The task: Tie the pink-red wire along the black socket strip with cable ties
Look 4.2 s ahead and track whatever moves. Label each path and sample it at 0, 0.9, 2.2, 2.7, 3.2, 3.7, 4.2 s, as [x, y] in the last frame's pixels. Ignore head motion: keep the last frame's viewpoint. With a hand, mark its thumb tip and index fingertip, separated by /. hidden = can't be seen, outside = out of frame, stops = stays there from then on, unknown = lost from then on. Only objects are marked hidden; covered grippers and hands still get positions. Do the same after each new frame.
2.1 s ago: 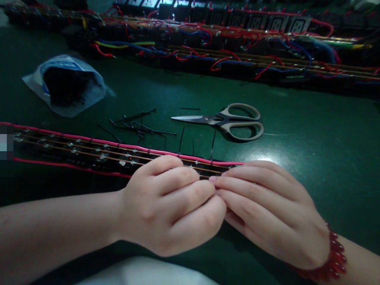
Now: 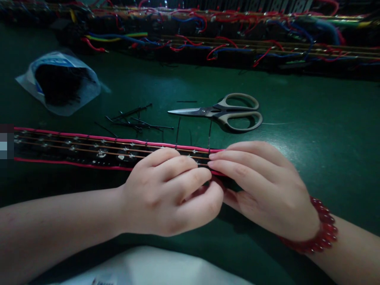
black cable tie: [211, 177] [211, 175] [209, 169] [210, 164] stops
left hand: [207, 185]/[218, 188] [211, 204]/[219, 197] [206, 183]/[210, 185] [208, 182]/[210, 185] [207, 181]/[216, 179] [207, 179]/[212, 179] [208, 190]/[211, 182]
right hand: [213, 175]/[211, 170] [214, 172]/[213, 171] [216, 174]/[224, 146] [217, 175]/[227, 147] [215, 174]/[229, 152] [215, 171]/[226, 152] [214, 166]/[227, 152]

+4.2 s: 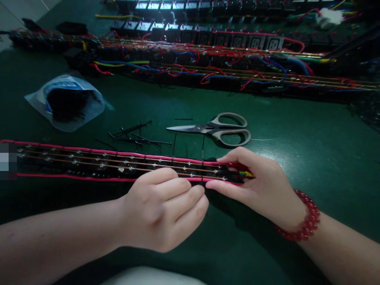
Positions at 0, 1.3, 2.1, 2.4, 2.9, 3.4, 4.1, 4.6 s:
black socket strip with pink-red wire: [126, 165] [127, 167] [127, 166] [126, 166] [123, 166] [96, 178] [71, 209] [99, 186]
grey-handled scissors: [210, 130] [210, 130] [210, 130] [210, 130] [210, 130] [213, 129] [259, 151] [278, 154]
left hand: [203, 205]/[205, 197] [203, 201]/[205, 193] [201, 207]/[206, 197] [200, 207]/[205, 198] [198, 217]/[207, 209] [208, 202]/[207, 178] [205, 228]/[214, 210] [191, 196]/[181, 162]
right hand: [208, 181]/[220, 168] [207, 180]/[220, 168] [208, 180]/[219, 166] [208, 180]/[219, 166] [208, 179]/[217, 163] [237, 138]/[230, 131] [274, 164]/[275, 149] [290, 167]/[290, 153]

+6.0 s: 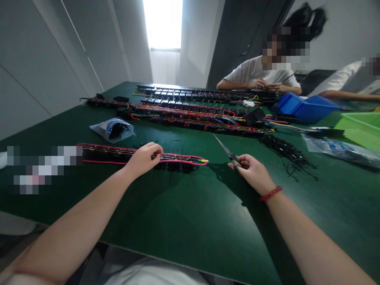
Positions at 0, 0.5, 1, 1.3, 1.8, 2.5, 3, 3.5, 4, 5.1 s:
black socket strip with pink-red wire: [140, 157] [140, 156] [148, 169] [152, 177] [155, 177] [156, 180] stops
grey-handled scissors: [233, 158] [231, 158] [238, 172] [247, 171] [246, 185] [237, 189] [236, 189] [236, 192] [237, 192] [236, 184]
left hand: [159, 153]/[161, 154] [171, 159]/[169, 152] [181, 178]/[182, 167] [189, 189]/[190, 175] [180, 189]/[185, 185] [180, 192]/[187, 189] [181, 191]/[186, 189] [181, 192]/[187, 189] [181, 193]/[186, 190] [178, 194]/[182, 184]
right hand: [227, 165]/[234, 163] [226, 166]/[233, 163] [235, 180]/[235, 175] [250, 179]/[245, 179] [251, 184]/[249, 194] [246, 186]/[242, 195] [243, 186]/[240, 196] [244, 200]/[243, 200] [244, 200]/[246, 203] [254, 193]/[242, 196]

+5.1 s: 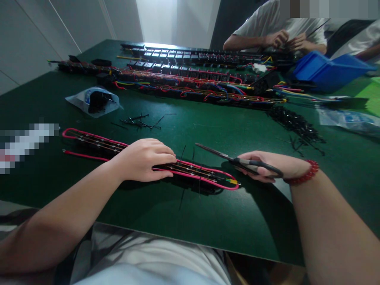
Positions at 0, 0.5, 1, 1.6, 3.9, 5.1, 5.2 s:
black socket strip with pink-red wire: [148, 159] [148, 159] [150, 162] [152, 162] [144, 146] [143, 150] [144, 150]
grey-handled scissors: [239, 162] [241, 160] [233, 169] [226, 169] [254, 156] [243, 169] [242, 168]
left hand: [172, 173]/[176, 162] [174, 171]/[174, 165] [177, 175]/[178, 169] [177, 175]/[177, 168] [166, 153]/[173, 147] [164, 153]/[173, 150] [165, 154]/[173, 151]
right hand: [260, 172]/[243, 173] [259, 166]/[238, 175] [243, 173]/[243, 181] [234, 175]/[232, 181] [290, 170]/[254, 172] [254, 174]/[249, 180] [254, 173]/[249, 181]

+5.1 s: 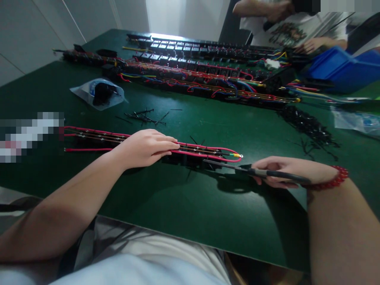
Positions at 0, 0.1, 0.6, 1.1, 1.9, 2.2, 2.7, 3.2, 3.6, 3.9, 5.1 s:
black socket strip with pink-red wire: [148, 146] [149, 147] [149, 147] [149, 147] [151, 148] [151, 148] [154, 149] [155, 151] [164, 145] [169, 146] [170, 142]
grey-handled scissors: [252, 171] [252, 171] [251, 172] [250, 170] [253, 135] stops
left hand: [170, 151]/[179, 148] [170, 152]/[179, 149] [170, 153]/[179, 150] [171, 153]/[178, 150] [169, 155]/[175, 142] [168, 154]/[173, 143] [170, 154]/[175, 144] [173, 156]/[178, 144] [165, 151]/[170, 135] [163, 147]/[166, 135] [114, 129]/[117, 119]
right hand: [265, 178]/[257, 183] [265, 177]/[258, 184] [261, 180]/[259, 185] [263, 178]/[261, 179] [255, 141]/[262, 138] [256, 141]/[263, 137] [222, 152]/[221, 139] [214, 163]/[212, 152] [221, 160]/[219, 152] [224, 158]/[221, 151] [230, 156]/[227, 148]

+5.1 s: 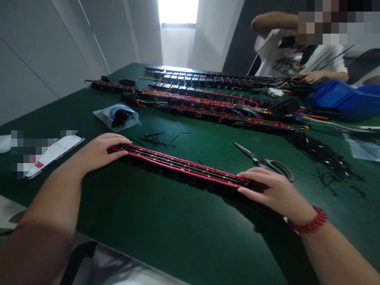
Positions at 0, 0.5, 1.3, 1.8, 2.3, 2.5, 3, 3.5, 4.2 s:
black socket strip with pink-red wire: [178, 168] [174, 166] [174, 167] [175, 166] [175, 165] [176, 165] [176, 166] [171, 163] [168, 162]
black cable tie: hidden hidden hidden hidden hidden hidden hidden [157, 128] [193, 151]
left hand: [127, 152]/[130, 142] [119, 140]/[121, 135] unknown
right hand: [239, 188]/[235, 178] [238, 186]/[234, 176] [240, 185]/[235, 176] [239, 184]/[233, 175] [238, 184]/[233, 174] [238, 184]/[233, 174] [238, 184]/[233, 175] [231, 179]/[228, 171] [217, 157]/[217, 155]

